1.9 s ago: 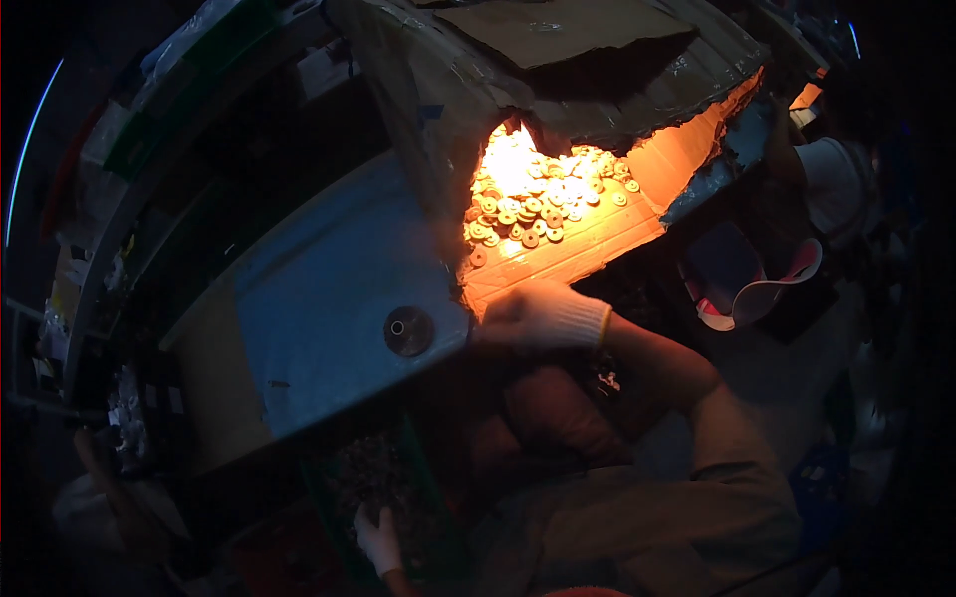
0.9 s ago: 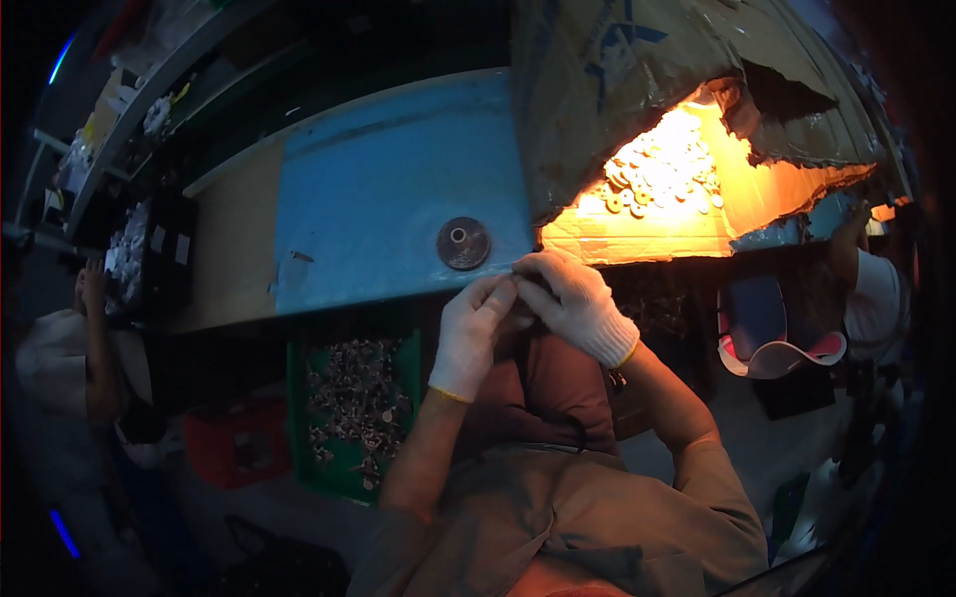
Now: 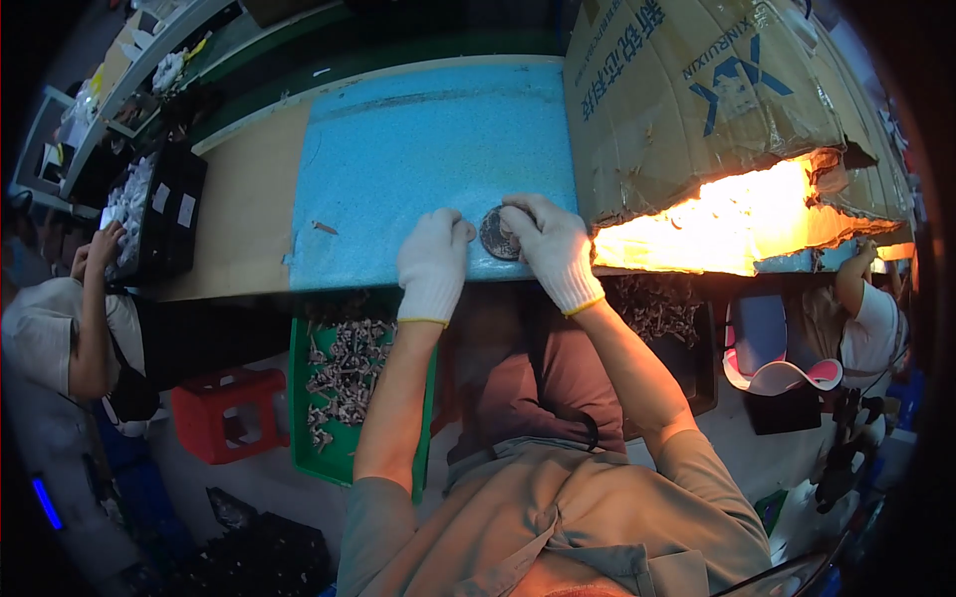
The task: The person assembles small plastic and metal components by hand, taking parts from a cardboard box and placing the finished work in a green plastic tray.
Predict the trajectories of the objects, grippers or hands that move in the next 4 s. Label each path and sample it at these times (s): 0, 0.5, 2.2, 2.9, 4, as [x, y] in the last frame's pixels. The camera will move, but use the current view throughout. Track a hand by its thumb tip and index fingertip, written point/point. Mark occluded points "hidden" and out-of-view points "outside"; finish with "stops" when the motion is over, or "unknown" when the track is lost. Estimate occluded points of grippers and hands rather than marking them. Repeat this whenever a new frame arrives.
small dark plastic figurine: hidden hidden [521, 189] [494, 196] hidden
left hand: [461, 226]/[455, 222] [493, 212]/[483, 198] [514, 224]/[506, 206] [510, 193]/[483, 179] [485, 188]/[476, 175]
right hand: [507, 209]/[506, 208] [498, 245]/[504, 220] [513, 199]/[534, 168] [512, 228]/[520, 191] [496, 240]/[495, 215]

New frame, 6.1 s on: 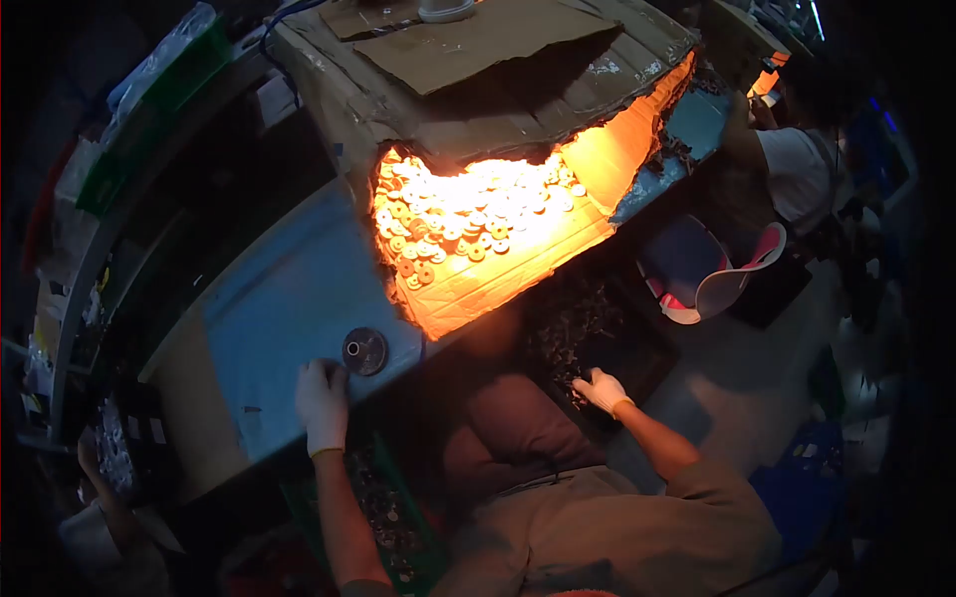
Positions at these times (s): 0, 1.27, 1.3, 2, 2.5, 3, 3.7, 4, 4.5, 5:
small dark plastic figurine: [578, 394] [408, 370] [406, 370] [408, 347] [361, 310] [353, 325] [353, 335] [353, 340] [352, 349] hidden
left hand: [339, 369]/[332, 368] [336, 351]/[343, 346] [342, 359]/[350, 352] [402, 393]/[387, 375] [376, 335]/[369, 322] [367, 342]/[364, 329] [338, 312]/[345, 298] [336, 314]/[341, 300] [358, 383]/[373, 365] [360, 481]/[353, 468]
right hand: [576, 388]/[592, 377] [413, 355]/[398, 351] [411, 354]/[396, 350] [391, 366]/[396, 335] [347, 317]/[374, 295] [358, 336]/[366, 314] [385, 329]/[386, 310] [376, 326]/[381, 317] [346, 359]/[368, 358] [429, 420]/[434, 433]

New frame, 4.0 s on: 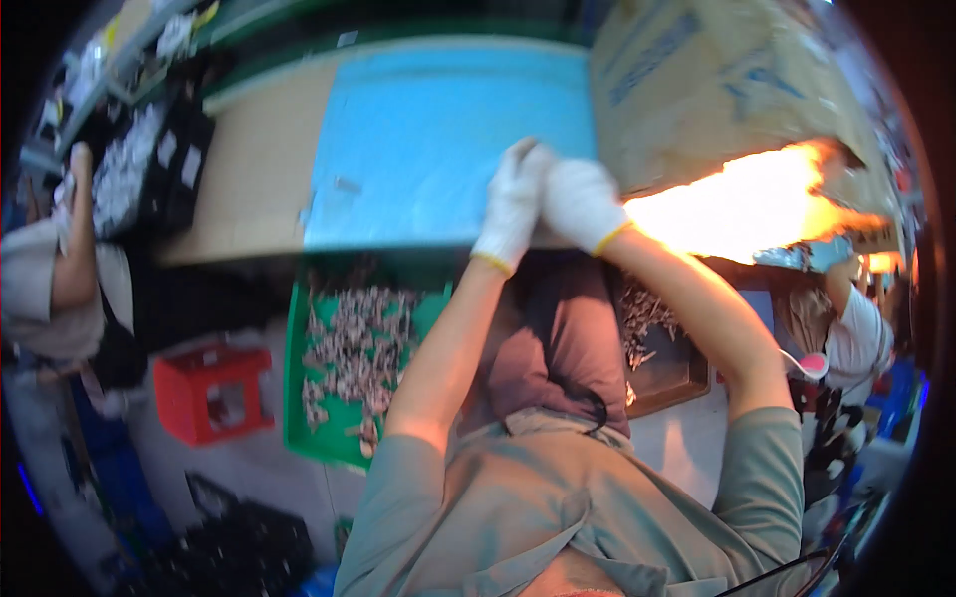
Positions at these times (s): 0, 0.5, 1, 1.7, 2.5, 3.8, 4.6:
left hand: [538, 150]/[533, 142] [534, 227]/[545, 220] [422, 326]/[414, 308] [485, 193]/[473, 176] [539, 206]/[533, 180] [534, 186]/[513, 167] [532, 188]/[512, 169]
right hand: [550, 188]/[558, 184] [552, 197]/[551, 211] [562, 306]/[541, 321] [669, 142]/[672, 133] [617, 236]/[616, 225] [616, 399]/[623, 390] [620, 382]/[635, 371]

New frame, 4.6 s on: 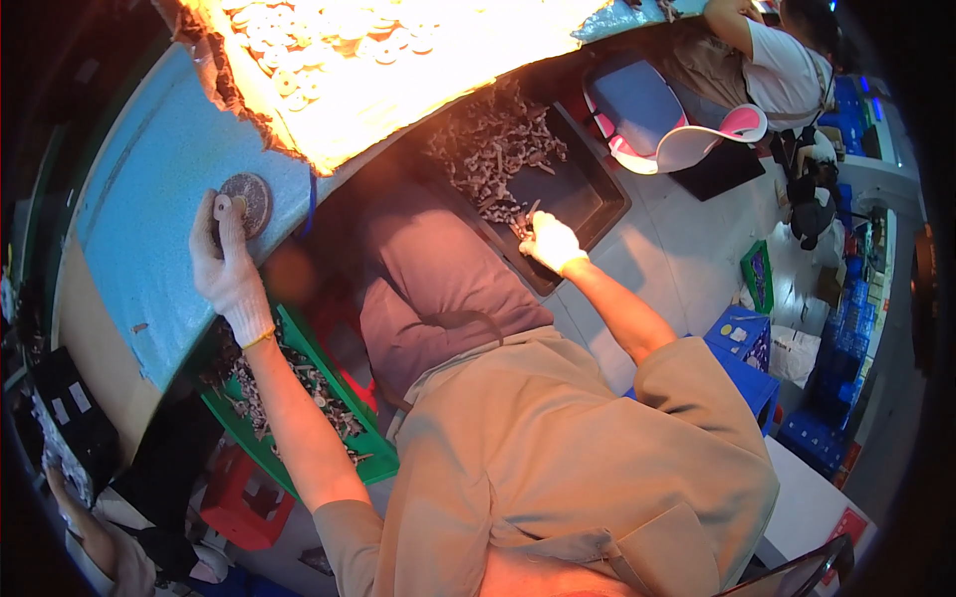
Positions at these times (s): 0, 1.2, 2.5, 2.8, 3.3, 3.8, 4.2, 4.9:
small dark plastic figurine: [524, 227] [221, 196] hidden hidden hidden hidden hidden hidden
small beige plastic disc: hidden hidden hidden hidden hidden hidden [238, 193] [226, 207]
left hand: [224, 205]/[210, 195] [248, 202]/[216, 187] [271, 380]/[255, 369] [251, 369]/[238, 357] [211, 243]/[208, 227] [249, 215]/[228, 194] [261, 206]/[225, 180] [229, 205]/[221, 193]
right hand: [525, 245]/[534, 222] [225, 198]/[234, 168] [284, 355]/[280, 327] [357, 52]/[366, 56] outside [374, 57]/[367, 61] [234, 187]/[237, 172] [491, 199]/[497, 195]

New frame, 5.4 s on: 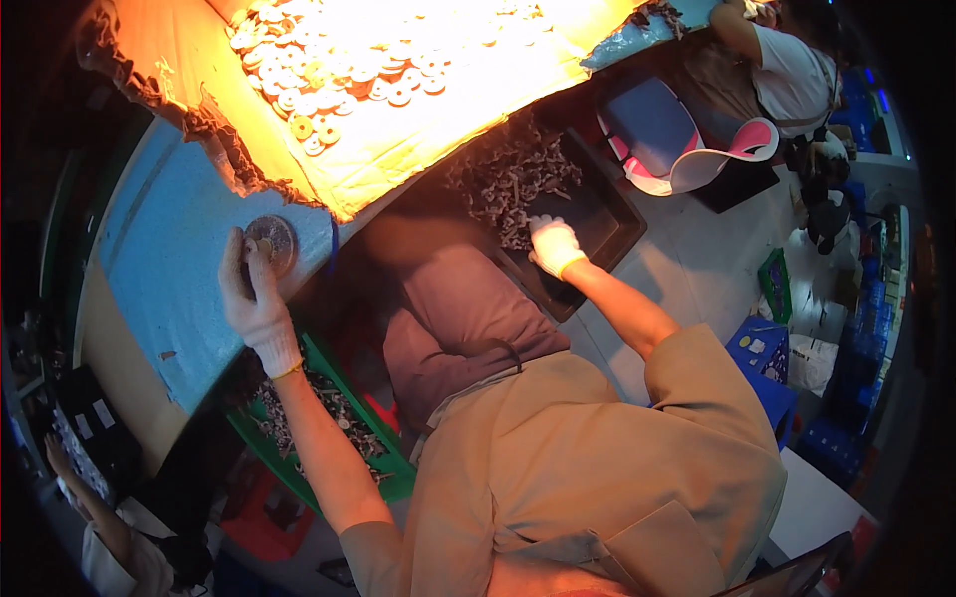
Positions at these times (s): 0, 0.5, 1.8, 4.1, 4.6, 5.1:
left hand: [253, 253]/[236, 235] [258, 249]/[240, 233] [253, 245]/[224, 227] [298, 227]/[284, 209] [283, 241]/[252, 212] [280, 242]/[242, 214]
right hand: [532, 252]/[541, 227] [531, 264]/[547, 247] [266, 228]/[252, 207] [434, 117]/[417, 113] [280, 242]/[258, 238] [300, 243]/[260, 252]

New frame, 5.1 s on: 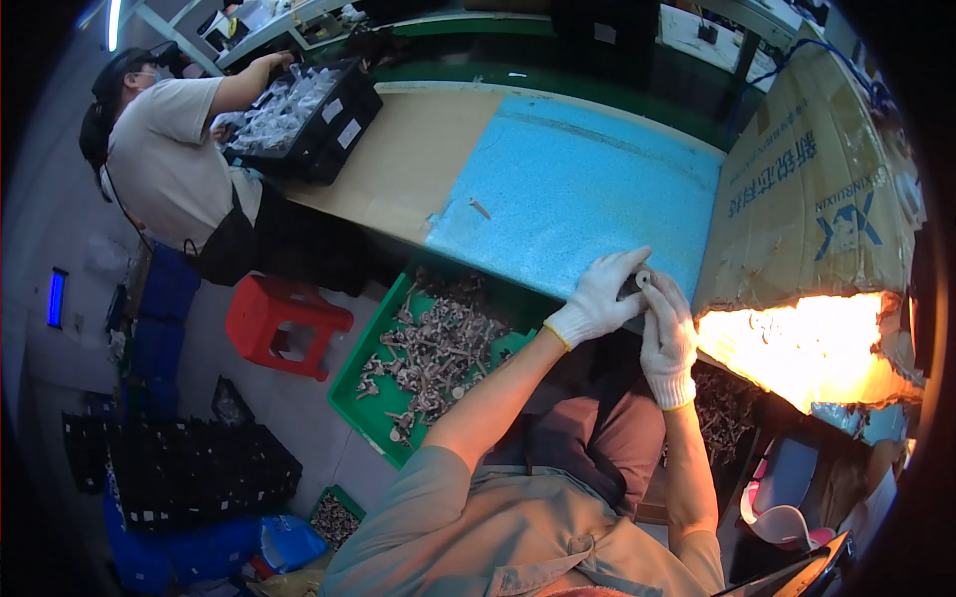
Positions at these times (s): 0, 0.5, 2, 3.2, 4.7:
small beige plastic disc: [644, 278] [620, 268] [647, 281] hidden hidden
small dark plastic figurine: hidden hidden [657, 375] [653, 264] hidden
left hand: [639, 292]/[646, 252] [630, 274]/[628, 254] [654, 294]/[651, 269] [634, 292]/[635, 269] [633, 253]/[640, 253]
right hand: [654, 311]/[650, 288] [705, 446]/[716, 446] [676, 365]/[655, 341] [642, 265]/[666, 244] [626, 280]/[639, 268]

